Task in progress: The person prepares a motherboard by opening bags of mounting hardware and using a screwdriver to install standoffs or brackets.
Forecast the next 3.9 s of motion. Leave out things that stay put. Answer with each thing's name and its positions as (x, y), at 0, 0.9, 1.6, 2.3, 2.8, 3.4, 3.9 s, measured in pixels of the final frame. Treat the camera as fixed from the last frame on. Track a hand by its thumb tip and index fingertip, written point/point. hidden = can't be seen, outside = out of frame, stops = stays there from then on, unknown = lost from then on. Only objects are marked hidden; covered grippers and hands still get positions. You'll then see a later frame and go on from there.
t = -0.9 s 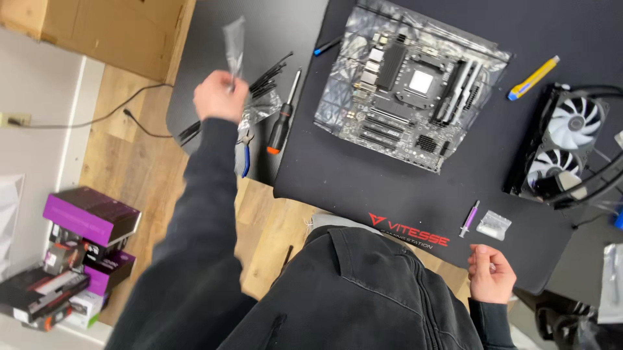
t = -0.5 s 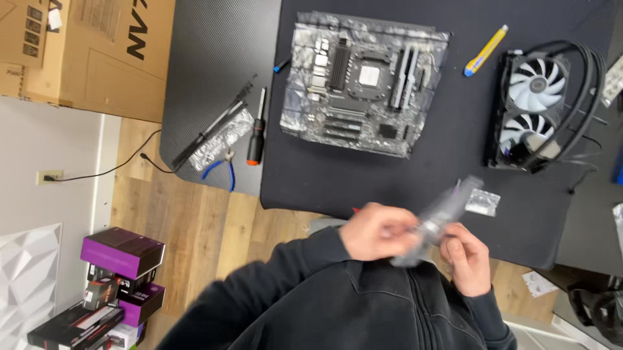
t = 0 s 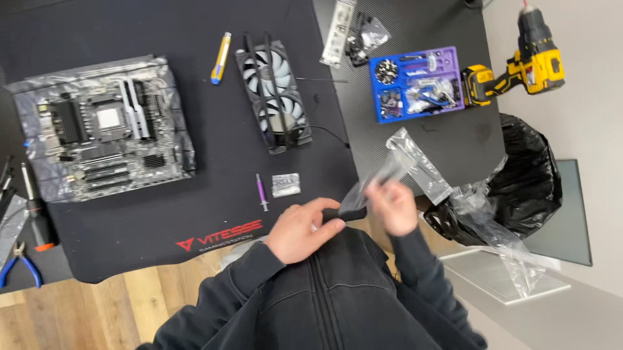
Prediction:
small clear plastic bag: (375, 182) (388, 185) (410, 268) (522, 208) hidden hidden hidden
purple thermal paste syringe: (261, 192) (261, 192) (261, 192) (261, 192) (261, 192) (252, 241) (150, 257)
left hand: (335, 228)/(334, 211) (295, 234)/(307, 223) (394, 278)/(425, 254) (351, 240)/(356, 235) (275, 253)/(274, 254) (240, 251)/(233, 245) (125, 263)/(125, 261)
right hand: (365, 186)/(372, 200) (402, 158)/(379, 161) (396, 264)/(387, 259) (511, 212)/(520, 217) (467, 207)/(455, 205) (270, 236)/(265, 228) (207, 226)/(211, 239)

